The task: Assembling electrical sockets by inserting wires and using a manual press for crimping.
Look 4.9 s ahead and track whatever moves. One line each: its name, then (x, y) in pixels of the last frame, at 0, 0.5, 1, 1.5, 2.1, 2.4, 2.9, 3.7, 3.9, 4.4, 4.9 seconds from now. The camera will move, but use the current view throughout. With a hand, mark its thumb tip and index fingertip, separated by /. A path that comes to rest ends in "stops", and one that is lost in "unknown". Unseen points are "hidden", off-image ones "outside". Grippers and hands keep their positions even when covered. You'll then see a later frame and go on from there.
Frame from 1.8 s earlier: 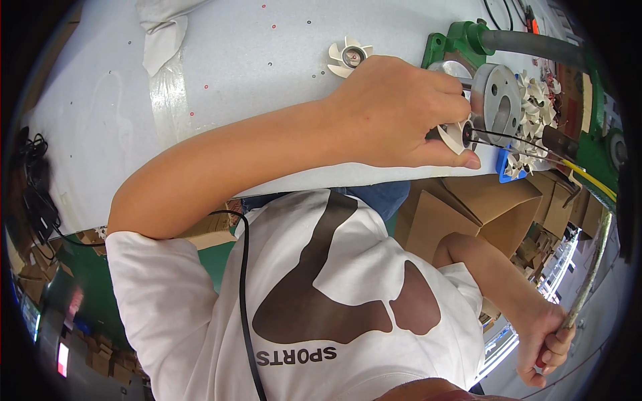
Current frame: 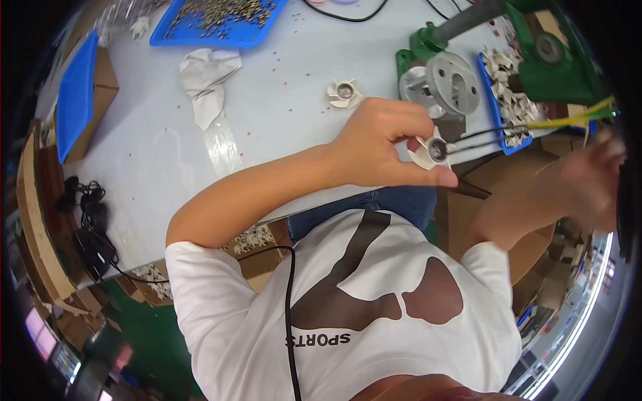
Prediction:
white plastic fan impeller: (434, 150) (434, 175) (343, 83) (340, 82) (336, 83) (334, 84) (334, 86) stops
white plastic fan impeller: hidden hidden hidden hidden hidden hidden (438, 153) (414, 149) (410, 148) (413, 142) (414, 137)
metal probes with yellow and green wires: (488, 138) (495, 177) (506, 98) stops
left hand: (442, 184)/(410, 151) (438, 188)/(412, 159) (369, 85)/(350, 67) (363, 83)/(342, 65) unknown
right hand: (609, 225)/(606, 172) (460, 181)/(481, 149) (485, 133)/(490, 125) (512, 80)/(518, 86) (523, 94)/(525, 101) (548, 107)/(543, 111) (461, 140)/(426, 127) (427, 134)/(409, 141) (424, 134)/(406, 137) (433, 140)/(414, 132) (452, 135)/(449, 120)

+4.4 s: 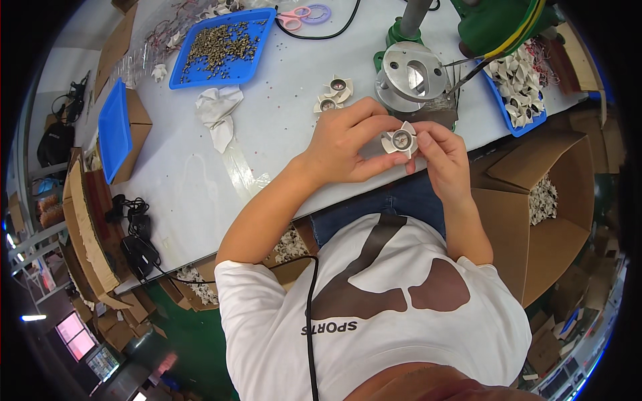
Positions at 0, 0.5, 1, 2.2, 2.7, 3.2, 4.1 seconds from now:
white plastic fan impeller: (401, 140) (401, 135) (405, 125) (412, 116) (401, 110) (408, 111) (413, 107)
metal probes with yellow and green wires: (465, 71) (465, 71) (454, 94) (439, 91) (425, 87) stops
left hand: (396, 154)/(394, 129) (391, 147)/(391, 123) (399, 139)/(395, 116) (412, 135)/(400, 115) (406, 125)/(396, 107) (408, 121)/(396, 103) (413, 117)/(398, 101)
right hand: (422, 135)/(404, 130) (441, 127)/(436, 111) (446, 108)/(453, 90) (424, 116)/(435, 107) unknown

